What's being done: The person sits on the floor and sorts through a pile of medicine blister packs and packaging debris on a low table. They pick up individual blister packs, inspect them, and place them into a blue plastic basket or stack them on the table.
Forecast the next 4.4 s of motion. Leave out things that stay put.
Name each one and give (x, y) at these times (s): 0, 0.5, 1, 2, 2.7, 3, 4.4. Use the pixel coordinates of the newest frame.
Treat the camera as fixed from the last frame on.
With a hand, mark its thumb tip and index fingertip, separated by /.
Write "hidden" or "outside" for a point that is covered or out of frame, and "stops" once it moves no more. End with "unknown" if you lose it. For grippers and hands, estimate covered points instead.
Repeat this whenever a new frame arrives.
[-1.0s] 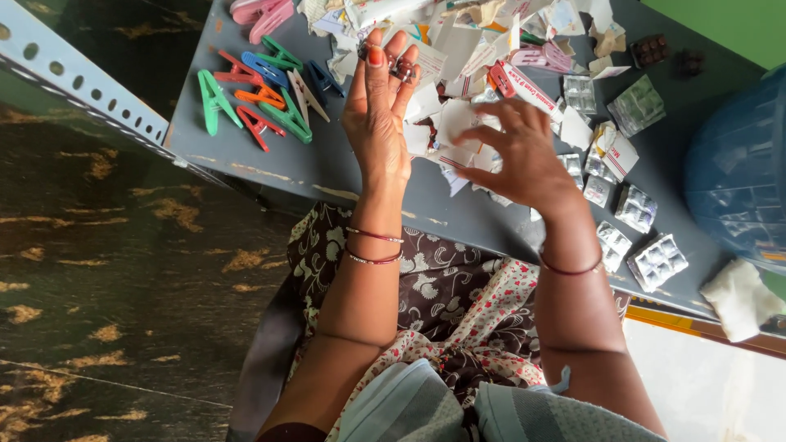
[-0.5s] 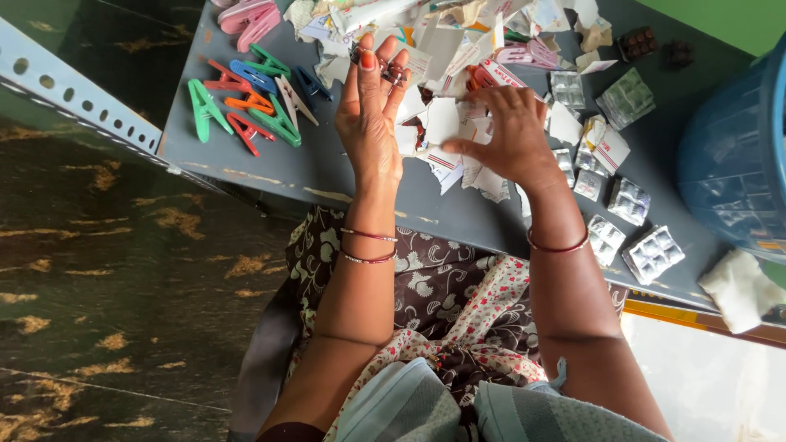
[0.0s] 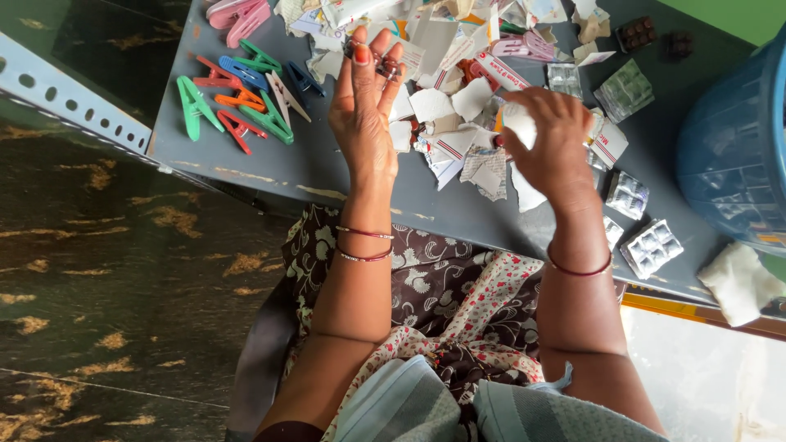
dark red blister pack: (375, 61) (378, 55) (393, 63) (522, 136) (525, 136) (520, 136) (533, 156)
dark red blister pack with silver back: (415, 130) (423, 124) (465, 108) (579, 147) (539, 144) (528, 147) (540, 162)
left hand: (360, 58)/(365, 28) (361, 55)/(366, 22) (382, 60)/(387, 30) (519, 146)/(530, 118) (531, 150)/(541, 122) (523, 152)/(529, 119) (525, 173)/(533, 135)
right hand: (501, 135)/(505, 98) (405, 155)/(422, 93) (459, 123)/(468, 101) (588, 161)/(595, 158) (533, 175)/(547, 174) (523, 181)/(544, 159) (515, 203)/(552, 138)

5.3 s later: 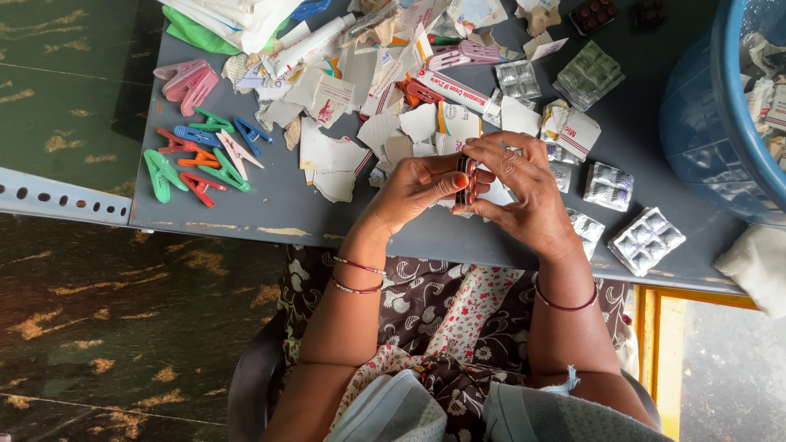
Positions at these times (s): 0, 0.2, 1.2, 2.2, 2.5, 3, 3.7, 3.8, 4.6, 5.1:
dark red blister pack: (463, 179) (460, 180) (461, 180) (456, 160) (454, 146) (440, 135) (438, 135) (438, 139) (469, 152) (475, 166)
dark red blister pack with silver back: (472, 180) (470, 181) (489, 180) (505, 172) (520, 149) (507, 162) (471, 174) (467, 176) (482, 154) (479, 179)
left hand: (461, 179)/(478, 168) (458, 178)/(477, 168) (453, 179)/(477, 169) (456, 171)/(467, 140) (461, 168)/(457, 143) (453, 153)/(449, 138) (429, 139)/(434, 114) (428, 137)/(431, 114) (462, 165)/(468, 136) (458, 187)/(473, 153)
right hand: (457, 216)/(465, 149) (457, 216)/(467, 150) (464, 232)/(485, 146) (471, 209)/(504, 137) (508, 150)/(515, 112) (513, 149)/(495, 139) (481, 169)/(462, 146) (473, 170)/(464, 144) (472, 163)/(501, 131) (484, 181)/(478, 171)

